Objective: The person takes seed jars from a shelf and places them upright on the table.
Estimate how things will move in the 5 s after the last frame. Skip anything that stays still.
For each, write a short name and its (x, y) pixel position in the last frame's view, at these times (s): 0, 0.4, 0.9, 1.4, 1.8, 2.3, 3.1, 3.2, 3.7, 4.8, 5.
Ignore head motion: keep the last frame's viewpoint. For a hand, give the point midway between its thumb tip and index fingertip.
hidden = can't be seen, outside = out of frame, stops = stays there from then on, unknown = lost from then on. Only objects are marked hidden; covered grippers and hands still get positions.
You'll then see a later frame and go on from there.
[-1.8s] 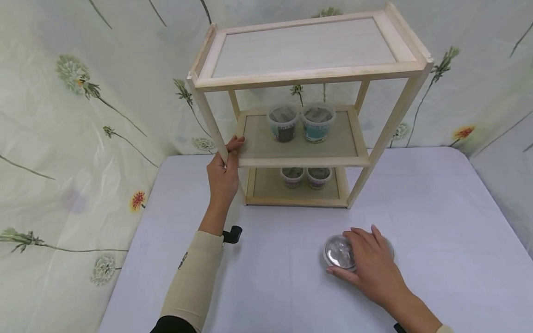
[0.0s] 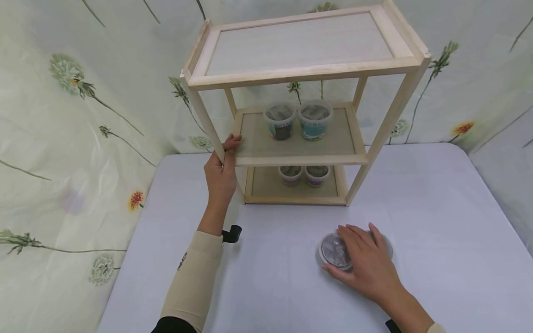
right hand: (338, 244) (338, 245) (338, 245) (338, 245) (338, 246) (344, 237) (349, 210) (348, 204) (351, 173) (339, 123) (332, 116)

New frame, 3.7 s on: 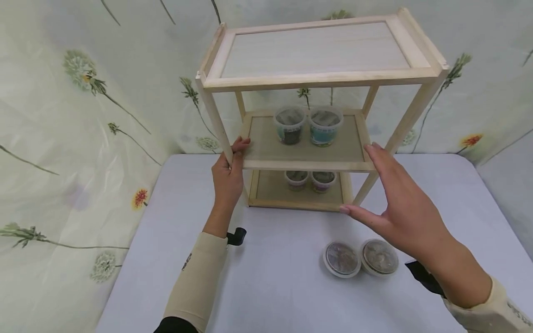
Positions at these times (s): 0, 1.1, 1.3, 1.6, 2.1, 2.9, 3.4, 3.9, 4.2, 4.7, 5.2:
small seed jar with turquoise label: (325, 126) (325, 126) (325, 126) (325, 126) (325, 125) (325, 125) (331, 121) (323, 164) (322, 188) (321, 218) (315, 237)
right hand: (361, 181) (351, 130) (343, 122) (337, 115) (332, 117) (331, 120) (335, 120) (330, 165) (330, 187) (328, 217) (320, 233)

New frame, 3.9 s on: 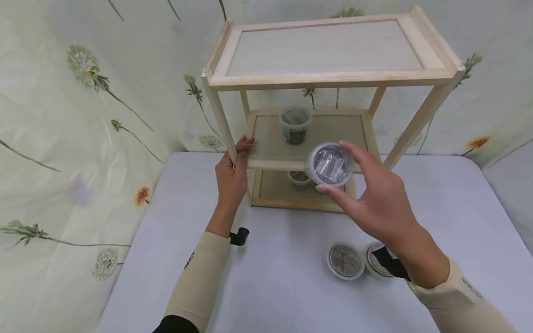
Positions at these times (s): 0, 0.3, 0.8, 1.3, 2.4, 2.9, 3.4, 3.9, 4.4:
small seed jar with turquoise label: (330, 165) (328, 190) (327, 220) (320, 239) (316, 255) (314, 258) stops
right hand: (337, 167) (337, 189) (334, 219) (325, 235) (323, 250) (321, 254) stops

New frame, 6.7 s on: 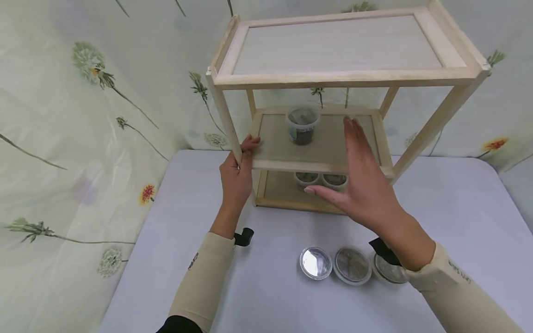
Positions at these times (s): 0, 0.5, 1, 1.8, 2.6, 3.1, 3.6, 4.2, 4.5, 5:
small jar of dark seeds with green label: (302, 125) (302, 125) (302, 125) (303, 124) (303, 124) (303, 124) (302, 124) (304, 121) (304, 131) (310, 161)
right hand: (334, 157) (333, 128) (326, 110) (312, 114) (312, 115) (312, 116) (312, 115) (313, 115) (311, 126) (316, 158)

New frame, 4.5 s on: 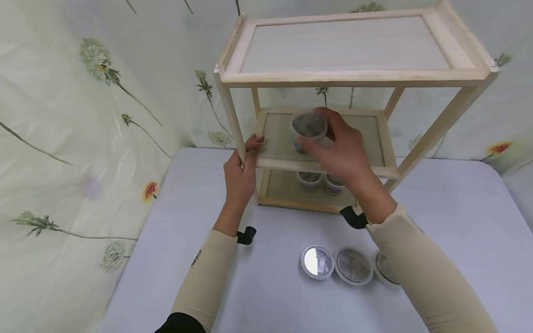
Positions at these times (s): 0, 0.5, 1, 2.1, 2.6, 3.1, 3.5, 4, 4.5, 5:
small jar of dark seeds with green label: (309, 130) (315, 161) (321, 188) (318, 237) (309, 247) (301, 249) (293, 251) (284, 255) stops
right hand: (316, 126) (321, 157) (326, 188) (322, 233) (312, 240) (305, 243) (297, 245) (291, 249) stops

